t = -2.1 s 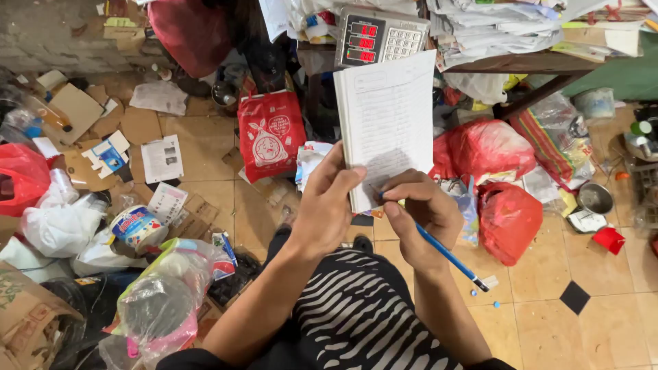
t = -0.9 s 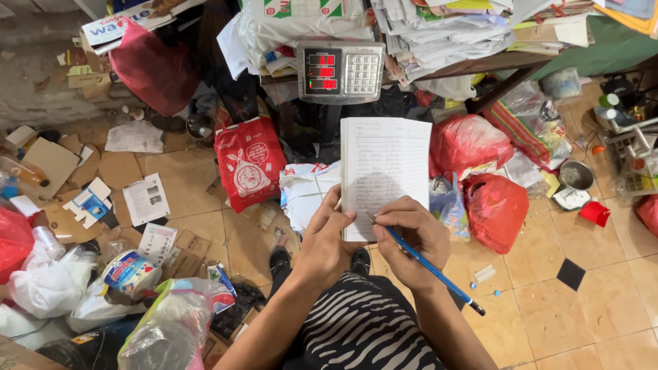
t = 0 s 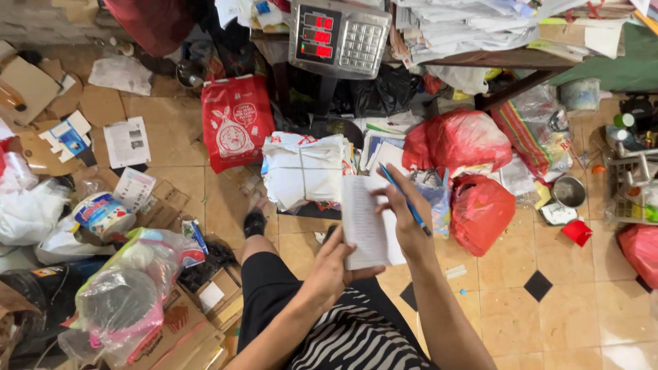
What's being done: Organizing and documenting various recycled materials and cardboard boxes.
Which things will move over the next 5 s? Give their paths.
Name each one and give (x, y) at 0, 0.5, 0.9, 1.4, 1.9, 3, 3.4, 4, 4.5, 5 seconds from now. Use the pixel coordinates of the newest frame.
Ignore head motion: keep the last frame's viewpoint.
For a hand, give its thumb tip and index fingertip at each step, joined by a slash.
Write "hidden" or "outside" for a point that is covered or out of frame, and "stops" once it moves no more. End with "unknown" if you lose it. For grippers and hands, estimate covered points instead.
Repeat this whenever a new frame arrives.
lined notebook with green cover: (370, 221) (265, 154) (235, 139) (281, 145) (318, 130) (336, 131) (326, 141) (320, 145) stops
blue pencil: (405, 200) (365, 228) (309, 270) (277, 277) (316, 269) (329, 272) (318, 289) (313, 296) (318, 301) (318, 304)
left hand: (351, 243)/(359, 220) (237, 185)/(247, 150) (199, 167)/(220, 135) (234, 196)/(261, 159) (268, 190)/(293, 149) (280, 197)/(309, 158) (272, 208)/(302, 165) (267, 213)/(297, 168) (266, 218)/(296, 170) (265, 222)/(292, 170)
right hand: (392, 185)/(385, 166) (345, 200)/(342, 193) (289, 232)/(289, 218) (249, 218)/(252, 207) (282, 207)/(292, 200) (295, 208)/(308, 208) (281, 220)/(293, 223) (279, 226)/(293, 230) (280, 233)/(297, 235) (282, 234)/(297, 239)

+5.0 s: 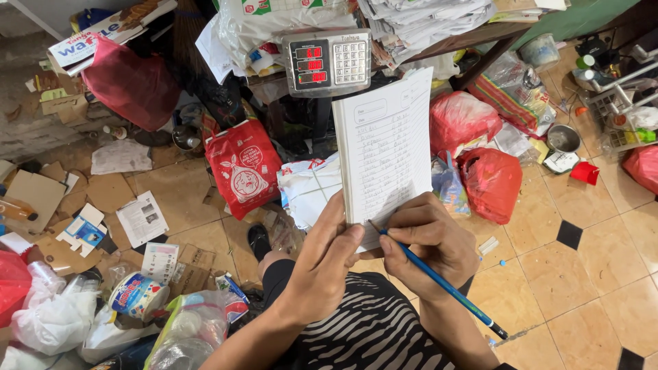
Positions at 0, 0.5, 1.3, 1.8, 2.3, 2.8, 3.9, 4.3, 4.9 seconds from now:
lined notebook with green cover: (383, 152) (382, 154) (380, 153) (380, 153) (378, 155) (376, 156) (382, 165) (353, 169) (335, 181)
blue pencil: (439, 280) (438, 280) (441, 283) (442, 283) (440, 284) (440, 287) (485, 218) (433, 203) (414, 207)
left hand: (356, 230)/(360, 181) (355, 231)/(362, 184) (353, 232)/(361, 185) (354, 233)/(361, 186) (350, 237)/(356, 190) (350, 236)/(359, 188) (356, 236)/(336, 172) (346, 208)/(324, 177) (336, 220)/(317, 189)
right hand: (380, 234)/(399, 231) (380, 235)/(398, 232) (380, 237)/(399, 234) (382, 239)/(401, 234) (381, 238)/(399, 235) (378, 241)/(397, 239) (440, 191)/(483, 158) (398, 183)/(422, 156) (414, 186)/(365, 185)

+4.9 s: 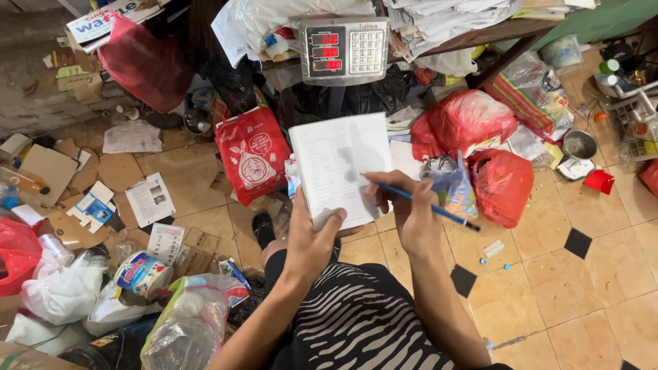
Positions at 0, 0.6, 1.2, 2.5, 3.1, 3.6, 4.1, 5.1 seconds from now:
lined notebook with green cover: (342, 172) (371, 152) (376, 145) (368, 155) (364, 157) (362, 156) (366, 158) (352, 163)
blue pencil: (422, 202) (446, 259) (452, 252) (452, 261) (453, 266) (454, 265) (455, 267) (447, 270)
left hand: (341, 211)/(324, 178) (370, 212)/(358, 173) (376, 212)/(358, 168) (371, 222)/(349, 175) (369, 225)/(349, 179) (364, 223)/(343, 176) (367, 224)/(347, 177) (356, 230)/(335, 181)
right hand: (423, 180)/(373, 177) (393, 225)/(409, 216) (399, 217)/(415, 211) (400, 221)/(416, 221) (398, 224)/(416, 224) (404, 224)/(420, 221) (404, 225)/(419, 222) (394, 228)/(408, 227)

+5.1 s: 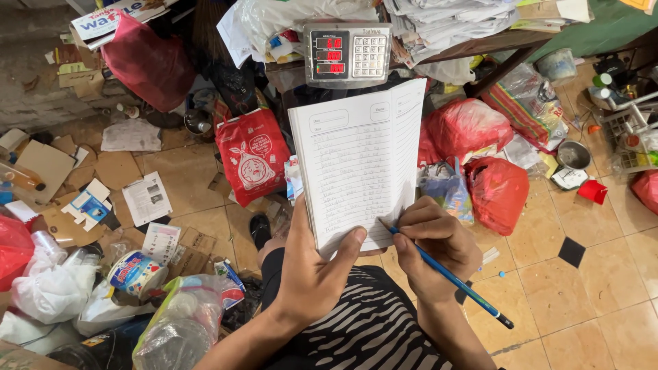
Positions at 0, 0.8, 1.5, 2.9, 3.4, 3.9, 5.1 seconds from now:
lined notebook with green cover: (356, 166) (365, 164) (361, 166) (329, 224) (262, 201) (279, 226) (313, 200)
blue pencil: (447, 273) (451, 269) (450, 274) (378, 240) (353, 210) (312, 223) hidden
left hand: (358, 232)/(338, 184) (365, 231)/(345, 183) (363, 233)/(344, 183) (317, 246)/(324, 228) (162, 208)/(207, 175) (260, 205)/(295, 207) (314, 181)/(314, 192)
right hand: (396, 231)/(410, 230) (402, 226)/(415, 227) (402, 229)/(418, 231) (352, 219)/(365, 203) (315, 191)/(332, 171) (309, 213)/(309, 179) (376, 232)/(381, 228)

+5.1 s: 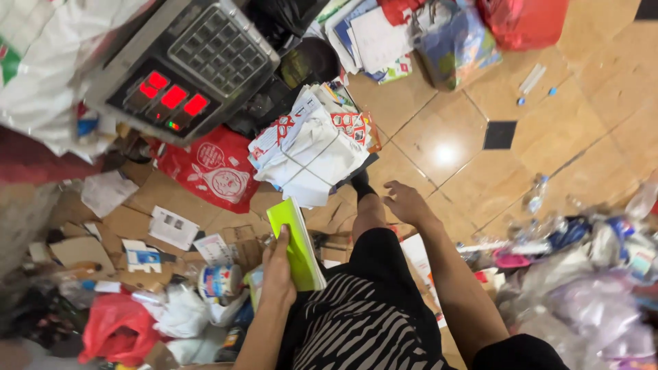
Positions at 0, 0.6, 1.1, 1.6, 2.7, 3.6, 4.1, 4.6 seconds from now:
lined notebook with green cover: (296, 245) (233, 248) (233, 248) (224, 261) (217, 277) (215, 278) (213, 289) (215, 288)
left hand: (283, 229)/(293, 225) (219, 226)/(243, 239) (216, 227)/(241, 240) (202, 239)/(233, 248) (196, 260)/(227, 263) (200, 259)/(226, 265) (198, 269)/(224, 275) (200, 271)/(223, 275)
right hand: (383, 199)/(387, 185) (315, 186)/(321, 164) (303, 188)/(312, 169) (302, 180)/(307, 165) (313, 172)/(309, 163) (309, 179)/(310, 171) (316, 171)/(315, 168) (307, 174)/(313, 169)

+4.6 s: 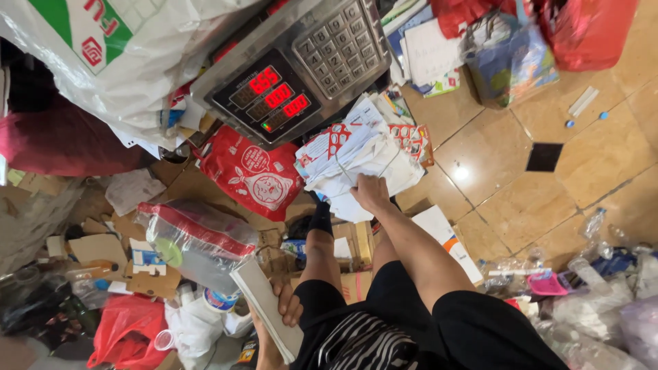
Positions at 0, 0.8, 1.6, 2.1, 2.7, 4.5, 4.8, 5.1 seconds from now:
lined notebook with green cover: (267, 308) (279, 314) (371, 337) (370, 348) (370, 358) hidden hidden hidden
tied bundle of white papers: (360, 164) (415, 165) (432, 24) stops
tied paper bundle with red patterned top: (404, 139) (404, 139) (404, 139) (346, 150) (350, 149) (365, 155) (414, 148) (455, 83)
left hand: (253, 288)/(276, 294) (268, 295)/(286, 296) (349, 324)/(369, 319) unknown
right hand: (353, 189)/(359, 184) (411, 170)/(420, 169) (406, 124)/(408, 117) (390, 169)/(378, 157) (389, 167)/(385, 161) (379, 151)/(385, 154) (421, 139)/(429, 143) (461, 72)/(463, 78)

